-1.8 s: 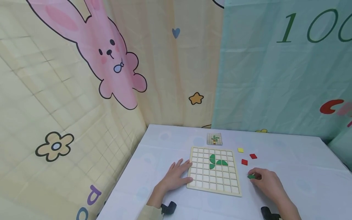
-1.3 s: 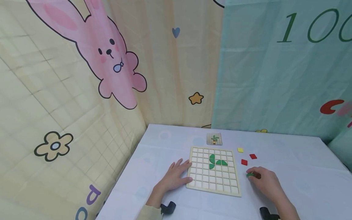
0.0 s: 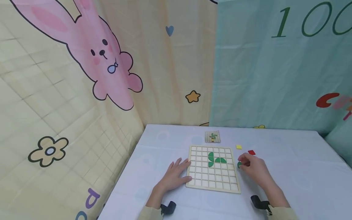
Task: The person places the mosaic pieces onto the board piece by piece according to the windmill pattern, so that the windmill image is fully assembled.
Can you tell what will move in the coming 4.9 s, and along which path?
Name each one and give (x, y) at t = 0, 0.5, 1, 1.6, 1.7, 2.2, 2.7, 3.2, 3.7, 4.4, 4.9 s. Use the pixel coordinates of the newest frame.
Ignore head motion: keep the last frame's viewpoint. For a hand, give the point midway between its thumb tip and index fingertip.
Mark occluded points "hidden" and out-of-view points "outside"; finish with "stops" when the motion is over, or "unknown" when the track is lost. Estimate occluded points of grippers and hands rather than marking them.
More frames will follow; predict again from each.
green quarter-circle mosaic piece: (239, 165) (230, 163) (222, 161) (215, 160) (214, 160) (208, 160) (205, 161) stops
right hand: (239, 165) (229, 163) (222, 161) (214, 159) (212, 160) (207, 160) (203, 161) stops

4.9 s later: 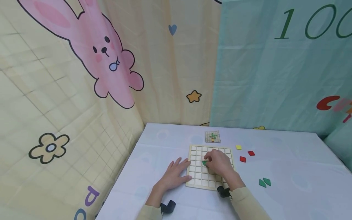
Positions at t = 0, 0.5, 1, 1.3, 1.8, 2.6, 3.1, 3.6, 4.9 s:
right hand: (204, 163) (207, 162) (212, 158) (216, 157) (223, 159) (237, 166) (245, 172) (251, 174) (256, 182)

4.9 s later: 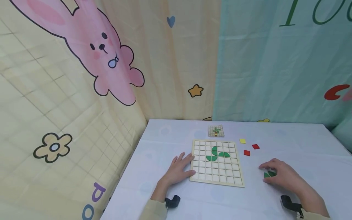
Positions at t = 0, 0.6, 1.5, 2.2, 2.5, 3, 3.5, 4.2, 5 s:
green quarter-circle mosaic piece: (267, 175) (267, 173) (264, 173) (261, 170) (260, 168) (257, 167) (253, 165) (247, 162) (238, 160)
right hand: (261, 175) (263, 176) (262, 175) (261, 171) (260, 169) (257, 169) (253, 166) (246, 164) (237, 161)

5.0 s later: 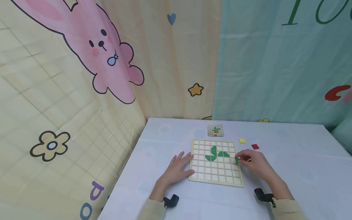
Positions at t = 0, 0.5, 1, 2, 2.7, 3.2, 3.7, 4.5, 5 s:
green quarter-circle mosaic piece: (238, 160) (230, 159) (226, 159) (220, 158) stops
right hand: (236, 161) (230, 159) (225, 158) (219, 158) (219, 159) (219, 160) (220, 160) (228, 159) (236, 162)

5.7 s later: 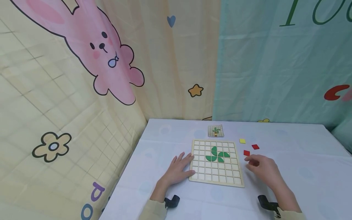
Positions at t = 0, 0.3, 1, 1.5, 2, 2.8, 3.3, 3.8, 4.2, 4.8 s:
right hand: (245, 165) (249, 167) (258, 168) (265, 171) (268, 176) (272, 180) stops

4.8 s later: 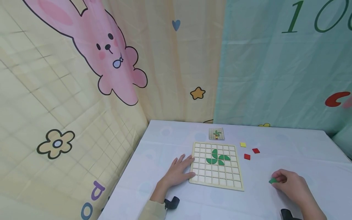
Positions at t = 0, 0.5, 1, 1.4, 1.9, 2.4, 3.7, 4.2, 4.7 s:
green quarter-circle mosaic piece: (273, 181) (271, 180) (272, 179) (271, 178) (271, 178) (269, 177) (259, 170) (250, 167) (241, 165)
right hand: (272, 183) (271, 181) (270, 180) (270, 179) (270, 179) (268, 178) (258, 171) (249, 168) (241, 165)

